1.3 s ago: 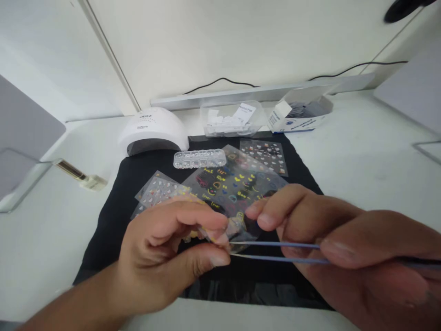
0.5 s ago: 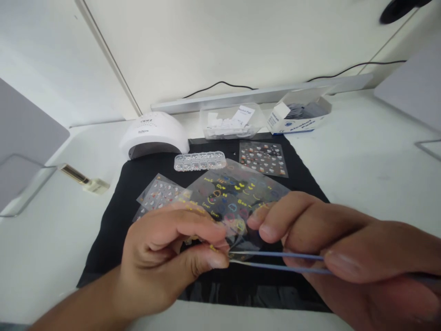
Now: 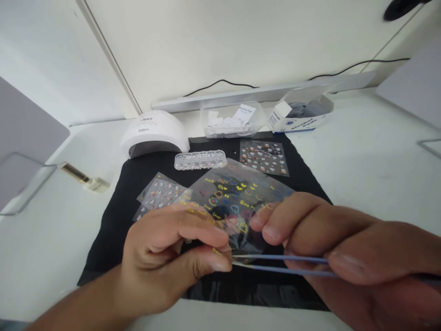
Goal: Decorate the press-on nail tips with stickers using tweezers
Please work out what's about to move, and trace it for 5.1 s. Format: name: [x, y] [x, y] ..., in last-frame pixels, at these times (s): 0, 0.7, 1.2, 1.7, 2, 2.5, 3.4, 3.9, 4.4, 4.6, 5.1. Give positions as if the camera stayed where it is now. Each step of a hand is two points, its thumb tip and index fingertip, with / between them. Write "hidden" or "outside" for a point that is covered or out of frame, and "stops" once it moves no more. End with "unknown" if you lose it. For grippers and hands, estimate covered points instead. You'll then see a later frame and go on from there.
blue tweezers: hidden hidden hidden [323, 231] [316, 226] [327, 234] [330, 237] [326, 236] [332, 242] [329, 242] [320, 235]
clear sticker sheet with colorful doodles: [230, 204] [230, 202] [227, 204] [225, 205] [224, 204] [221, 201] [223, 197] stops
left hand: [240, 263]/[250, 245] [240, 261]/[251, 240] [246, 261]/[252, 237] [242, 258]/[249, 235] [240, 258]/[244, 239] [245, 263]/[241, 242] [236, 262]/[234, 249] [235, 265]/[233, 252] [227, 267]/[229, 256] [226, 270]/[230, 259] [230, 268]/[227, 255]

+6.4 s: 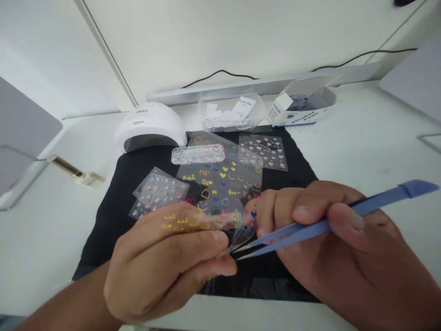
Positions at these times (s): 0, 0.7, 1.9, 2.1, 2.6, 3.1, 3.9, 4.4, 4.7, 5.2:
blue tweezers: hidden hidden [305, 219] [301, 217] [290, 216] [292, 216] hidden [297, 212] [290, 204] [282, 194]
clear sticker sheet with colorful doodles: [216, 188] [214, 189] [208, 188] [207, 188] [211, 190] [211, 191] [221, 189] [222, 187] [218, 184] [199, 171]
left hand: [229, 259]/[229, 245] [199, 246]/[218, 239] [228, 245]/[225, 235] [225, 247]/[223, 230] [225, 248]/[227, 242] [229, 252]/[233, 245] [223, 255]/[220, 243] [211, 240]/[229, 236] [203, 229]/[220, 228] [193, 214]/[200, 208]
right hand: [344, 203]/[317, 220] [325, 207]/[308, 224] [313, 198]/[303, 207] [309, 195]/[301, 206] [290, 193]/[291, 209] [292, 192]/[288, 208] unknown

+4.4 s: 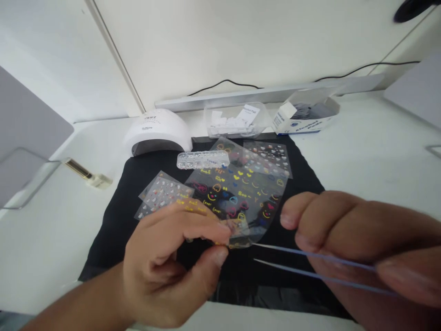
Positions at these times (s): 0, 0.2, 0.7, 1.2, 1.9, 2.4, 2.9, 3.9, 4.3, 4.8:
blue tweezers: [303, 222] [295, 213] [286, 202] [253, 204] [247, 190] stops
clear sticker sheet with colorful doodles: [229, 193] [225, 190] [206, 177] [203, 180] [226, 183] [224, 185] [231, 186] [211, 179] [194, 168] [194, 168]
left hand: [218, 245]/[237, 240] [210, 233]/[228, 233] [200, 218]/[209, 213] [202, 216]/[209, 215] [227, 230]/[242, 229] [222, 235]/[249, 242] [226, 236]/[253, 246] [205, 214]/[216, 207] [190, 182]/[189, 165] [211, 209]/[217, 208]

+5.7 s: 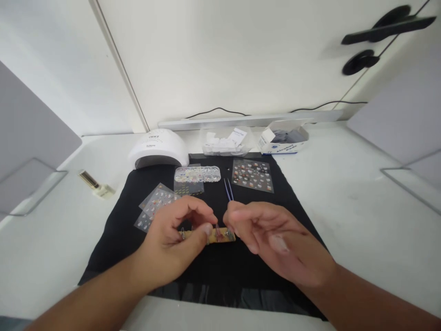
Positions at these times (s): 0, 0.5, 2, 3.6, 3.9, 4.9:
blue tweezers: [231, 198] [231, 198] [231, 198] [245, 201] [400, 167] [280, 210]
left hand: [205, 223]/[214, 221] [214, 231]/[217, 227] [210, 237]/[211, 244] [167, 181]/[178, 182] [171, 185]/[176, 188] [209, 240]/[223, 228]
right hand: [270, 238]/[236, 219] [251, 257]/[220, 224] [239, 253]/[206, 231] [248, 189]/[244, 198] [344, 159]/[355, 161] [290, 199]/[270, 205]

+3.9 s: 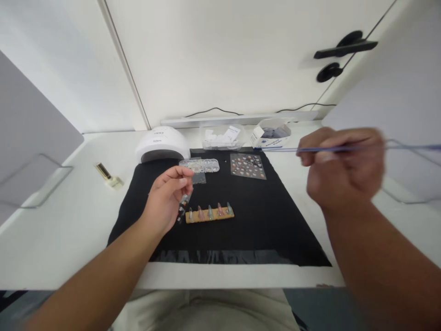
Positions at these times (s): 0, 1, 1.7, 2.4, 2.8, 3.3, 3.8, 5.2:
blue tweezers: [345, 148] [268, 178] [266, 178] [263, 178] [294, 174] [268, 181] [263, 182] [261, 183]
tiny nail sticker: hidden [230, 196] [230, 198] [232, 201] [243, 196] [235, 204] stops
left hand: [187, 170]/[190, 173] [223, 203]/[231, 198] [224, 205]/[231, 197] [223, 208]/[229, 199] [212, 210]/[219, 199] [225, 216]/[226, 204] [230, 214]/[231, 212] [232, 216]/[230, 207]
right hand: [312, 144]/[319, 146] [278, 175]/[265, 179] [276, 174]/[262, 178] [270, 174]/[263, 174] [287, 168]/[282, 172] [259, 179]/[257, 185] [254, 181]/[254, 187] [252, 185]/[254, 187]

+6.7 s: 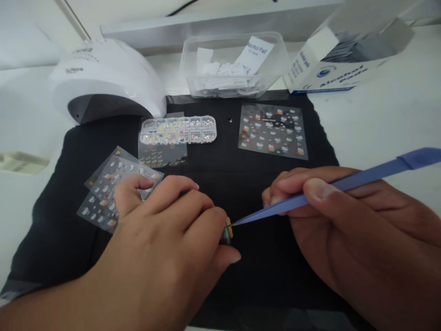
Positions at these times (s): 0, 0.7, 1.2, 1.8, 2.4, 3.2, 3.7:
blue tweezers: [329, 188] [326, 186] [325, 186] [323, 185] [327, 187] [339, 171] [356, 171]
left hand: [235, 231]/[228, 223] [233, 233]/[227, 224] [234, 235]/[228, 225] [234, 236]/[226, 224] [234, 233]/[228, 234] [235, 246]/[229, 241] [232, 233]/[238, 239]
right hand: [288, 172]/[288, 183] [291, 169]/[285, 176] [289, 170]/[288, 181] [288, 170]/[289, 181] [286, 173]/[288, 183] [305, 150]/[309, 166] [320, 149]/[313, 162]

